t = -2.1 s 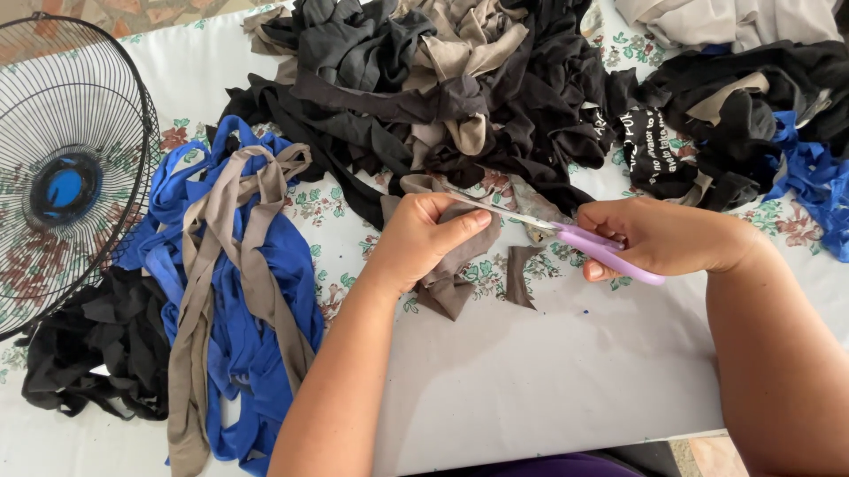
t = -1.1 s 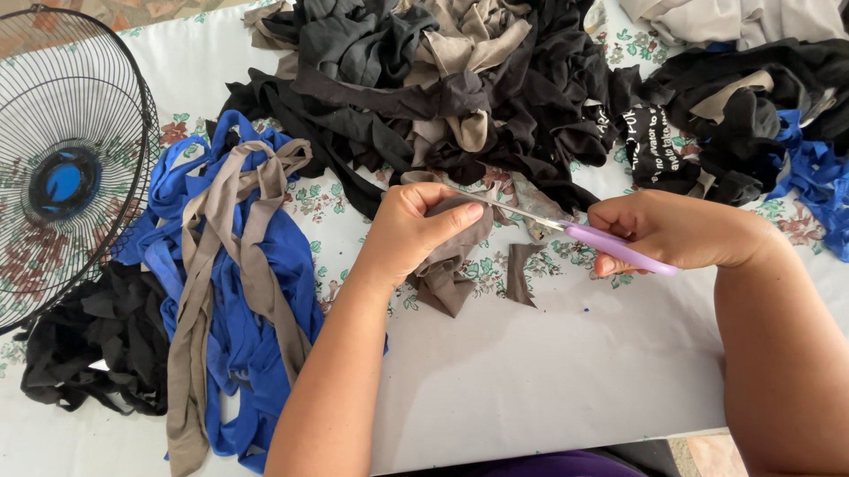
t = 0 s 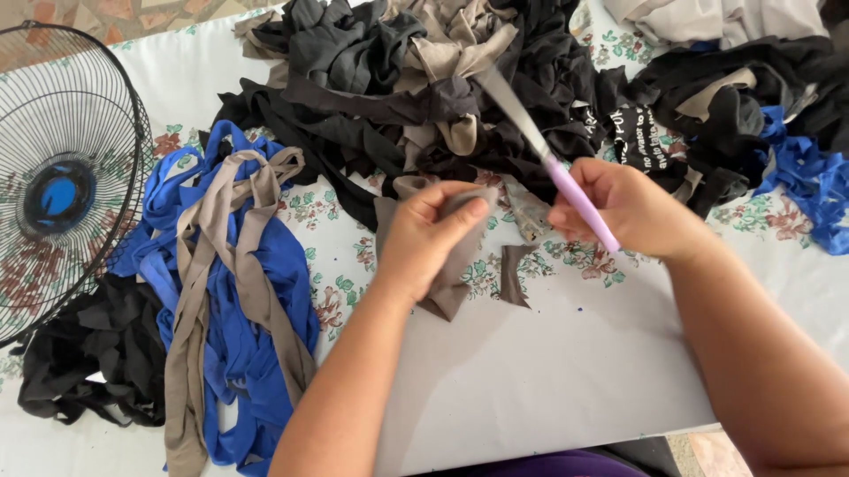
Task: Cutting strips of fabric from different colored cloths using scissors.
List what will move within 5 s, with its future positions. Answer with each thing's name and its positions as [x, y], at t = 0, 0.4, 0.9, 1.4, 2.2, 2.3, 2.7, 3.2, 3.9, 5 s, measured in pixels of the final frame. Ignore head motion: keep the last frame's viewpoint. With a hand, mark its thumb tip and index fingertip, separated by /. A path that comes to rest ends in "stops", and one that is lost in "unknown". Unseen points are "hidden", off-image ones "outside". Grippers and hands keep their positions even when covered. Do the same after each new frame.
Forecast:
purple-handled scissors: [549, 162] [595, 130] [619, 124] [590, 134] [579, 140] [578, 139] [577, 141] [608, 126] [601, 136] [504, 200]
taupe fabric strip: [454, 260] [494, 256] [497, 251] [500, 258] [496, 253] [496, 254] [496, 248] [484, 246] [496, 249] [463, 257]
left hand: [481, 204]/[483, 191] [511, 218]/[510, 198] [507, 215]/[509, 200] [515, 222]/[516, 208] [526, 232]/[518, 212] [530, 232]/[512, 212] [525, 228]/[496, 224] [460, 196]/[457, 178] [528, 229]/[528, 225] [448, 185]/[450, 172]
right hand: [554, 219]/[565, 210] [548, 216]/[553, 188] [566, 209]/[572, 176] [544, 215]/[559, 183] [536, 219]/[544, 199] [534, 220]/[544, 203] [537, 224]/[543, 196] [554, 205]/[567, 180] [550, 217]/[562, 184] [508, 259]/[547, 217]

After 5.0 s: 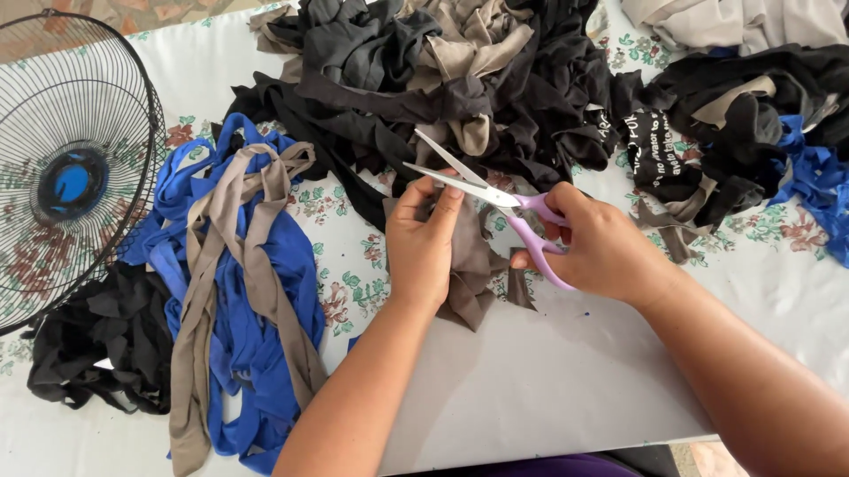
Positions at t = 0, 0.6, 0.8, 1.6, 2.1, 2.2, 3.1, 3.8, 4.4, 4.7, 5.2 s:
purple-handled scissors: [509, 204] [520, 183] [586, 151] [581, 152] [604, 139] [607, 138] [604, 148] [598, 138] [517, 207] stops
taupe fabric strip: [468, 260] [469, 257] [499, 260] [500, 250] [513, 243] [513, 243] [510, 252] [504, 254] [475, 262] stops
left hand: [455, 188]/[457, 175] [468, 194]/[475, 183] [511, 221]/[525, 206] [509, 229]/[483, 162] [527, 228]/[487, 161] [521, 226]/[496, 166] [530, 235]/[501, 176] [531, 232]/[533, 205] [461, 197]/[455, 187] [463, 203]/[423, 175] [465, 195]/[425, 180]
right hand: [512, 262]/[553, 222] [520, 240]/[547, 236] [535, 227]/[545, 199] [531, 222]/[549, 197] [544, 215]/[561, 188] [548, 212]/[563, 185] [549, 227]/[554, 199] [545, 215]/[555, 200] [529, 260]/[550, 208] [534, 250]/[564, 203] [529, 250]/[570, 228]

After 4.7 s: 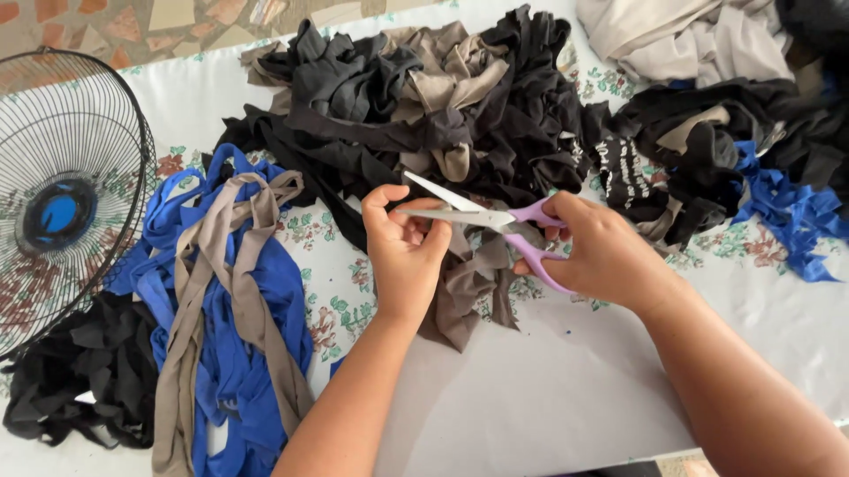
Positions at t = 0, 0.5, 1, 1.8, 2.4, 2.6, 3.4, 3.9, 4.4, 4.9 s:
purple-handled scissors: [504, 220] [503, 223] [590, 122] stops
taupe fabric strip: [462, 278] [460, 277] [459, 272] [469, 257] [497, 253] [498, 249] [508, 261] [491, 279] [507, 271] [508, 265]
left hand: [446, 220]/[407, 195] [449, 213]/[410, 199] [446, 210]/[422, 181] [445, 214]/[438, 197] [505, 239]/[497, 232] [498, 238]/[488, 236] [509, 244]/[503, 240] [485, 229]/[488, 208] [499, 239]/[509, 227] [500, 242]/[492, 223]
right hand: [516, 264]/[542, 219] [511, 264]/[549, 243] [607, 182]/[634, 145] [506, 236]/[510, 220] [530, 231]/[528, 201] [538, 227]/[525, 198] [545, 229]/[549, 212] [554, 242]/[539, 230] [531, 232]/[528, 221] [527, 223]/[527, 200]

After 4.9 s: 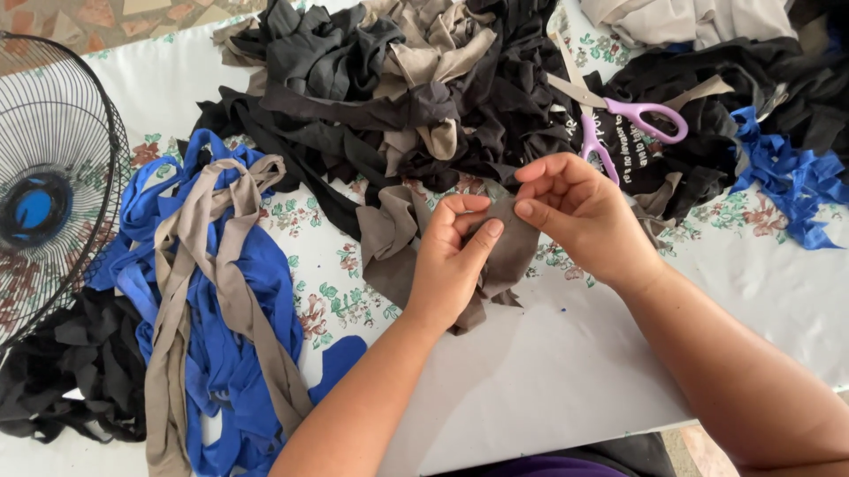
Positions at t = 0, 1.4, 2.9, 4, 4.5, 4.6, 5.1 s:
left hand: [496, 225]/[487, 206] [491, 226]/[476, 206] [485, 220]/[470, 190] [487, 222]/[463, 201] [501, 234]/[473, 217] [494, 230]/[471, 212] [490, 226]/[464, 212]
right hand: [524, 205]/[523, 181] [516, 227]/[523, 219] [530, 217]/[523, 215] [526, 206]/[509, 196] [519, 202]/[513, 207] [517, 207]/[506, 207] [507, 238]/[512, 232]

